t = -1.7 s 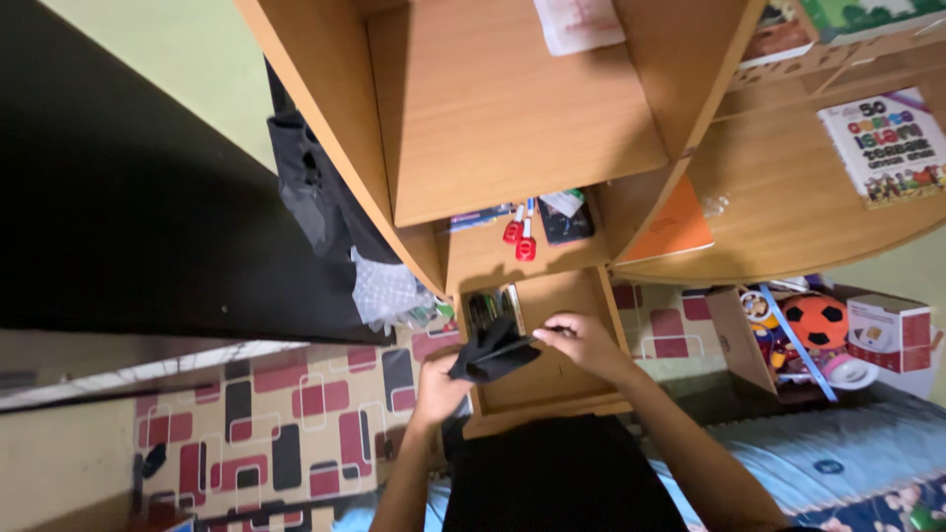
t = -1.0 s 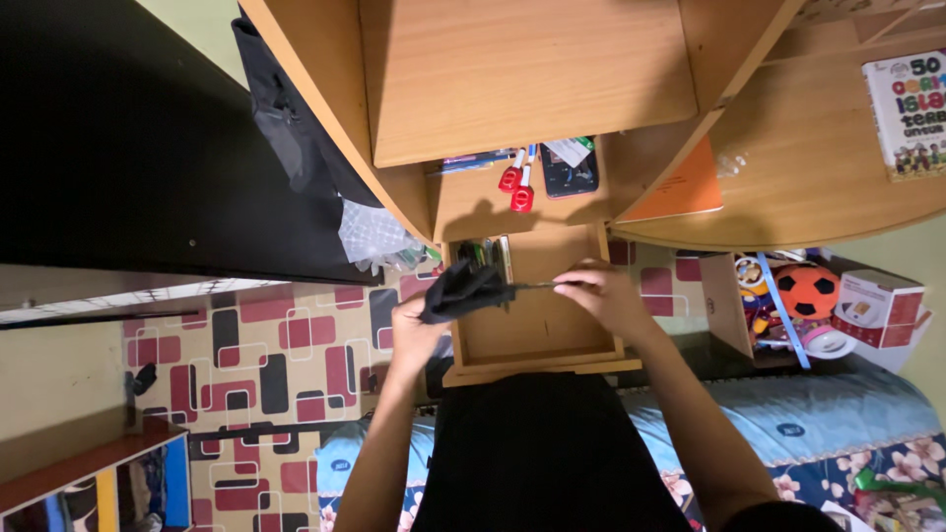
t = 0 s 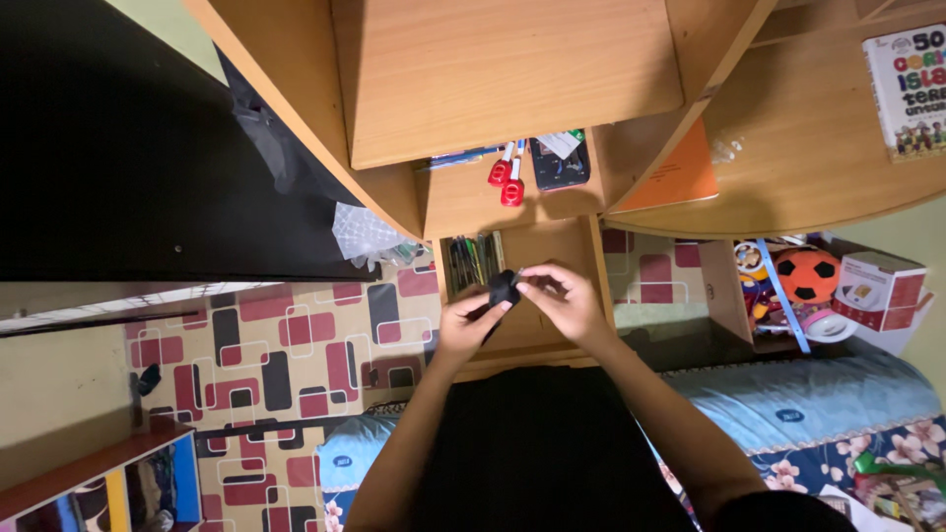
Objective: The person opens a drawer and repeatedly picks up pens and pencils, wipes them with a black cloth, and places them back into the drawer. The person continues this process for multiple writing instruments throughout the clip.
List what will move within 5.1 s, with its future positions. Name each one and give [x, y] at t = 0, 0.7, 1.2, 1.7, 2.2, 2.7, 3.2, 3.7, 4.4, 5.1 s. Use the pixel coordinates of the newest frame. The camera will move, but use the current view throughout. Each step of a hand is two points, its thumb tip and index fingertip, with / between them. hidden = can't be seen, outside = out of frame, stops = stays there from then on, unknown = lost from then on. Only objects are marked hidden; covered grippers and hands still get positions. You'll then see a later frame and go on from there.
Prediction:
black cloth: [503, 290] [498, 305] [494, 315] [513, 317] [513, 322] [506, 323] [506, 323] [500, 320] [538, 280] [534, 254]
thin dark grey pen: [526, 282] [529, 273] [576, 270] [543, 293] [518, 268] [513, 271] stops
left hand: [506, 305]/[506, 294] [505, 311]/[504, 301] [498, 322]/[500, 316] [508, 313]/[509, 308] [508, 316]/[509, 314] [503, 320]/[503, 320] [502, 320]/[502, 319] [493, 310]/[491, 310] [489, 293]/[491, 288] [477, 206]/[448, 183]
right hand: [526, 290]/[523, 277] [528, 282]/[520, 273] [597, 234]/[584, 238] [532, 279]/[528, 273] [511, 248]/[519, 255] [521, 254]/[519, 250] [517, 259]/[516, 261] [515, 288]/[510, 287] [546, 290]/[547, 283] [536, 264]/[537, 271]

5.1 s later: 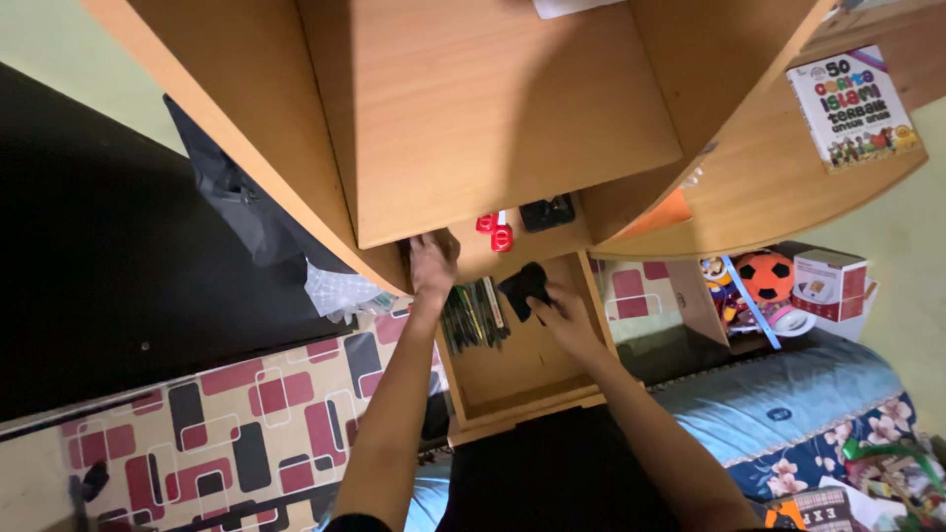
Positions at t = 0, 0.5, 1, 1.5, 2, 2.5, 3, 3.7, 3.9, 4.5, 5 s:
black cloth: [525, 290] [528, 296] [533, 299] [530, 315] [541, 321] [590, 330] [617, 318] [600, 323] [617, 318] [615, 322] [629, 316]
light blue pen: hidden hidden [457, 238] [512, 288] [563, 309] [611, 309] [636, 304] [623, 301] [633, 307] [627, 307] [631, 314]
left hand: [455, 243]/[421, 223] [443, 248]/[429, 235] [441, 281]/[444, 275] [508, 328]/[507, 315] [557, 353]/[552, 345] [602, 356]/[601, 349] [620, 351]/[619, 341] [607, 347]/[610, 340] [612, 347]/[610, 340] stops
right hand: [529, 300]/[530, 306] [536, 302]/[529, 302] [549, 309]/[537, 303] [545, 318]/[530, 318] [561, 327]/[561, 321] [605, 337]/[597, 318] [631, 318]/[616, 307] [609, 332]/[598, 325] [629, 323]/[618, 311] [630, 325]/[615, 312] [646, 314]/[631, 303]

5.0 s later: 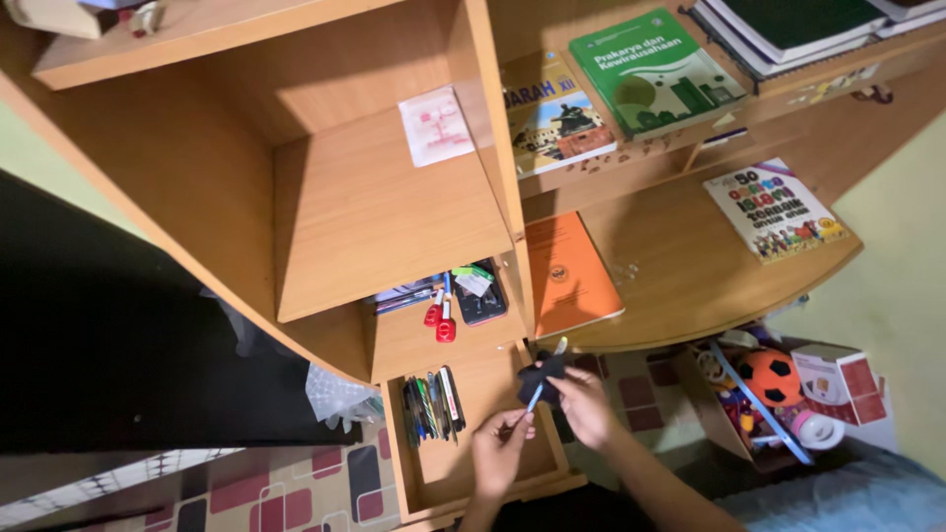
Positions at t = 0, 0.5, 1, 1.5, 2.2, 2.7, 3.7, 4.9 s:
black cloth: [541, 380] [514, 390] [511, 402] [540, 430] [551, 425] [557, 412] [548, 411] [452, 370]
light blue pen: [544, 378] [522, 369] [504, 363] [504, 429] [529, 434] [530, 424] [518, 426] [420, 425]
left hand: [528, 419]/[528, 413] [521, 415]/[516, 412] [504, 417]/[493, 412] [491, 434]/[485, 419] [535, 439]/[532, 433] [521, 434]/[522, 427] [509, 438]/[510, 428] [402, 451]/[401, 444]
right hand: [555, 378]/[543, 368] [524, 386]/[512, 377] [517, 400]/[502, 391] [536, 433]/[536, 433] [549, 433]/[541, 427] [557, 419]/[546, 412] [551, 419]/[540, 411] [455, 367]/[449, 364]

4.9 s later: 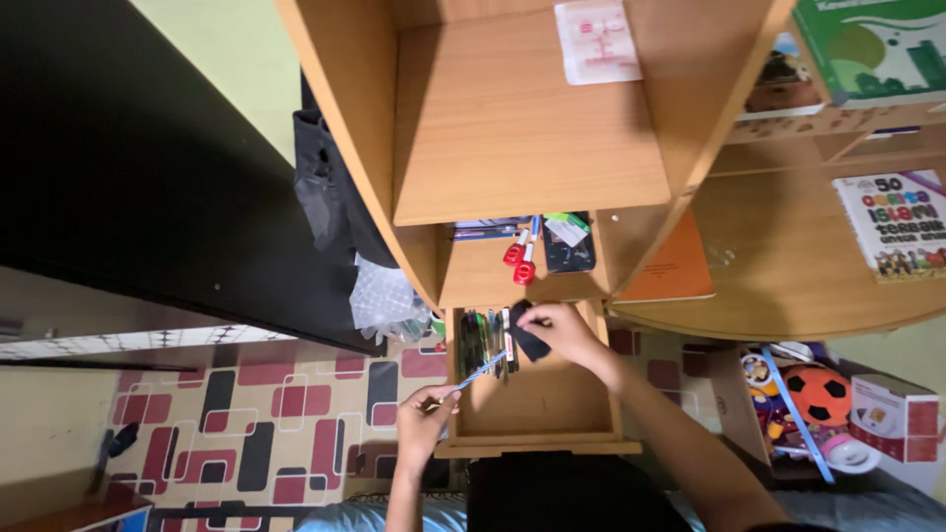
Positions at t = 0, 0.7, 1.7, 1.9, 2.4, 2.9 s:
black cloth: [528, 331] [458, 270] stops
light blue pen: [476, 375] [467, 390] [511, 365] [520, 354] [514, 338] [510, 339]
left hand: [454, 396]/[453, 389] [451, 402]/[449, 397] [504, 361]/[502, 354] [513, 365]/[504, 345] [527, 390]/[518, 388] [525, 391]/[517, 365]
right hand: [525, 328]/[519, 323] [457, 299]/[449, 279] [520, 380]/[520, 374] [520, 363]/[522, 360] [510, 341]/[516, 337] [507, 344]/[507, 341]

